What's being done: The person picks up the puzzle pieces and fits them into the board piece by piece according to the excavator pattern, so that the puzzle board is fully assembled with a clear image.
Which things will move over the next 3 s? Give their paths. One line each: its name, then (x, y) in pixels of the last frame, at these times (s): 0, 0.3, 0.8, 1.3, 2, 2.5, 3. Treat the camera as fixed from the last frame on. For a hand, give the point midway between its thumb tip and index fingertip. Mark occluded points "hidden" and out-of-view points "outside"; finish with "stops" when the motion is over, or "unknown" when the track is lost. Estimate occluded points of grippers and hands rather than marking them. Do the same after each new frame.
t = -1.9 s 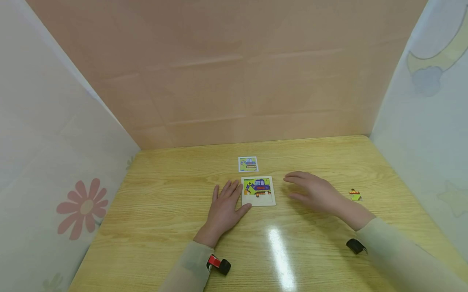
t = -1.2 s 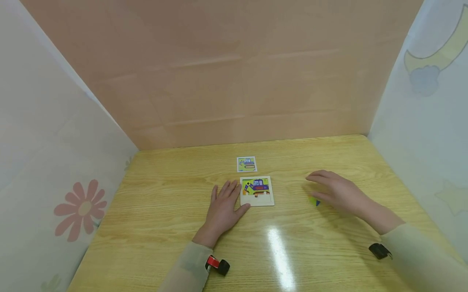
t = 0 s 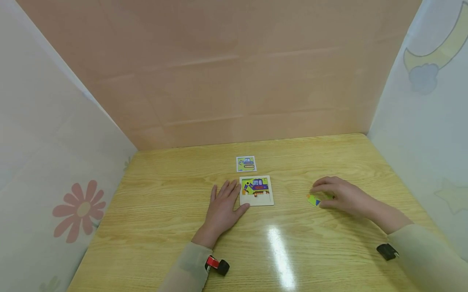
green puzzle piece with blue patch: (314, 200) (314, 200) (314, 200) (313, 199) (306, 195) (294, 192) (277, 189)
right hand: (320, 202) (320, 203) (320, 203) (319, 203) (313, 198) (301, 194) (285, 193)

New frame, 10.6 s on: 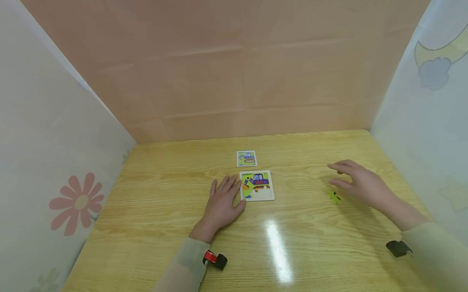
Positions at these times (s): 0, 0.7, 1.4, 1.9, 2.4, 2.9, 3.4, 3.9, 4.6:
green puzzle piece with red stripe: (355, 190) (355, 190) (355, 190) (355, 190) (355, 190) (355, 190) (355, 190) (350, 188) (323, 183)
right hand: (336, 176) (360, 176) (371, 181) (366, 188) (363, 193) (363, 195) (365, 196) (360, 192) (331, 188)

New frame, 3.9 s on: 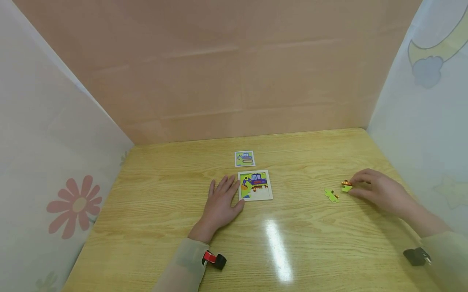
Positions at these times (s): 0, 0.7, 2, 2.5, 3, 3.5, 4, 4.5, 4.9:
green puzzle piece with red stripe: (347, 186) (320, 181) (271, 189) (265, 191) stops
right hand: (356, 190) (328, 186) (278, 191) (272, 196) (271, 197) (273, 197) (271, 200) (273, 202) (274, 203)

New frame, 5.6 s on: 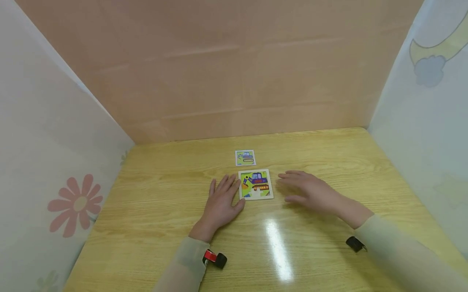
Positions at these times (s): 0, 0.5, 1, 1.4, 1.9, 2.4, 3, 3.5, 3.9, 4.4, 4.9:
green puzzle piece with small dark red mark: (333, 194) (333, 194) (333, 194) (333, 194) (333, 194) (332, 194) (333, 193) (329, 193) (311, 187) (282, 185) (262, 189)
right hand: (286, 192) (320, 186) (336, 190) (338, 194) (339, 200) (339, 200) (341, 199) (337, 196) (320, 190) (291, 188) (270, 192)

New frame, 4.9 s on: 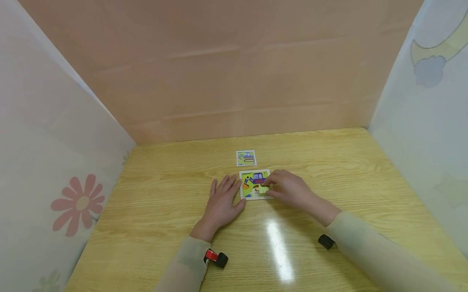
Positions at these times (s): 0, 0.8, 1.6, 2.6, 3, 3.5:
green puzzle piece with small dark red mark: (263, 189) (255, 191) stops
right hand: (270, 192) (263, 195) (262, 196) (264, 202) stops

